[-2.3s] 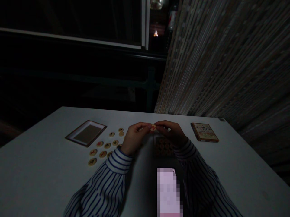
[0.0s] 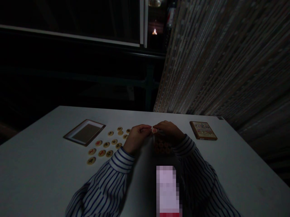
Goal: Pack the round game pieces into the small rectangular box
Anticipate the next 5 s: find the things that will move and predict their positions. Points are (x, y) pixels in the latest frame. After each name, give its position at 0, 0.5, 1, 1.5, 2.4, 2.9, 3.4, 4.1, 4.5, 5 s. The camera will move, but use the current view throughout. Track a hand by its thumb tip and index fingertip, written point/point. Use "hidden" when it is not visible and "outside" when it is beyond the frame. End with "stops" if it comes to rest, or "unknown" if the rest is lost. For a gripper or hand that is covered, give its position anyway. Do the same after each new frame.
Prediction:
round wooden game piece with red character: (154, 130) hidden hidden hidden hidden hidden hidden (170, 140) stops
left hand: (153, 129)/(153, 128) (147, 132)/(147, 129) (147, 133)/(148, 131) (148, 133)/(148, 131) (148, 134)/(148, 131) (147, 134)/(148, 131) (148, 134)/(148, 130) (154, 154)/(155, 148) (156, 157)/(158, 149) (155, 158)/(157, 150)
right hand: (155, 135)/(152, 128) (157, 136)/(157, 134) (155, 137)/(158, 138) (155, 138)/(158, 139) (157, 141)/(157, 141) (158, 137)/(159, 138) (168, 137)/(165, 135) (176, 146)/(174, 140) (175, 147)/(172, 142) (175, 148)/(172, 142)

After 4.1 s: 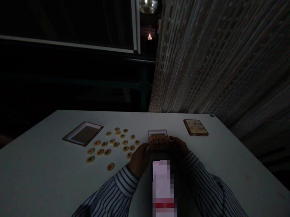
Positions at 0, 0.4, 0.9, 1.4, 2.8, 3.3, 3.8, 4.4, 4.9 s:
left hand: (149, 150)/(150, 144) (151, 152)/(153, 146) (151, 153)/(152, 147) (145, 151)/(147, 147) (85, 145)/(88, 142) (93, 147)/(94, 142) (95, 146)/(97, 141) (95, 145)/(96, 140) (92, 143)/(92, 139)
right hand: (171, 143)/(168, 137) (170, 144)/(167, 139) (170, 144)/(167, 139) (172, 140)/(170, 137) (135, 132)/(136, 133) (111, 139)/(112, 139) (105, 142)/(108, 144) (106, 142)/(109, 142) (107, 141)/(109, 141)

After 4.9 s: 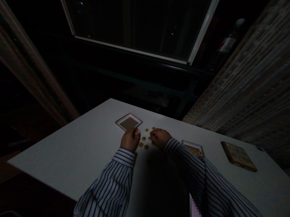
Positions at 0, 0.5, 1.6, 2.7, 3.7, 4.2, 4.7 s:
round wooden game piece with red character: (137, 132) (132, 127) (170, 134) (200, 131) (199, 130) (197, 131) (192, 134)
left hand: (139, 133)/(138, 129) (134, 128)/(130, 124) (176, 136)/(170, 133) (203, 130)/(202, 127) (202, 130)/(198, 128) (201, 131)/(200, 130) (195, 133)/(193, 133)
right hand: (151, 136)/(150, 136) (156, 134)/(154, 134) (191, 136)/(187, 133) (208, 130)/(203, 128) (203, 133)/(200, 130) (199, 135)/(196, 130) (194, 136)/(191, 132)

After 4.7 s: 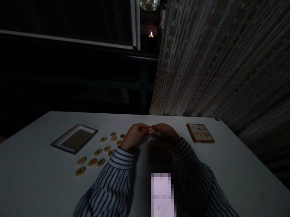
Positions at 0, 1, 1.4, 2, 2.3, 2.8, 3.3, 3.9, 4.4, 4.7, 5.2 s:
left hand: (151, 130)/(151, 130) (145, 136)/(146, 138) (143, 138)/(145, 140) (144, 138)/(146, 139) (144, 139)/(146, 138) (143, 138)/(146, 138) (144, 138)/(147, 138) stops
right hand: (151, 134)/(150, 129) (152, 140)/(154, 140) (151, 141)/(154, 140) (151, 143)/(154, 142) (151, 144)/(154, 143) (152, 142)/(154, 142) (152, 142)/(154, 143) (153, 142)/(154, 142) (153, 145)/(154, 145) stops

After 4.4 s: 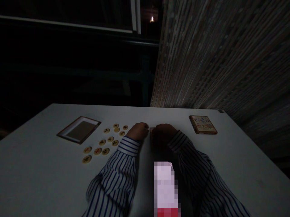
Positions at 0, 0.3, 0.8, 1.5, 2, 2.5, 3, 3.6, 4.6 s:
left hand: (147, 130)/(149, 128) (148, 131)/(149, 128) (147, 131)/(149, 128) (147, 131)/(149, 128) (147, 132)/(149, 131) (148, 150)/(149, 143) (153, 154)/(156, 147) (148, 158)/(150, 151) (87, 159)/(90, 155)
right hand: (155, 136)/(156, 135) (155, 136)/(155, 136) (154, 135)/(155, 135) (155, 135)/(155, 134) (168, 133)/(165, 129) (173, 141)/(170, 137) (174, 144)/(169, 139) (175, 143)/(172, 137) (135, 145)/(134, 143)

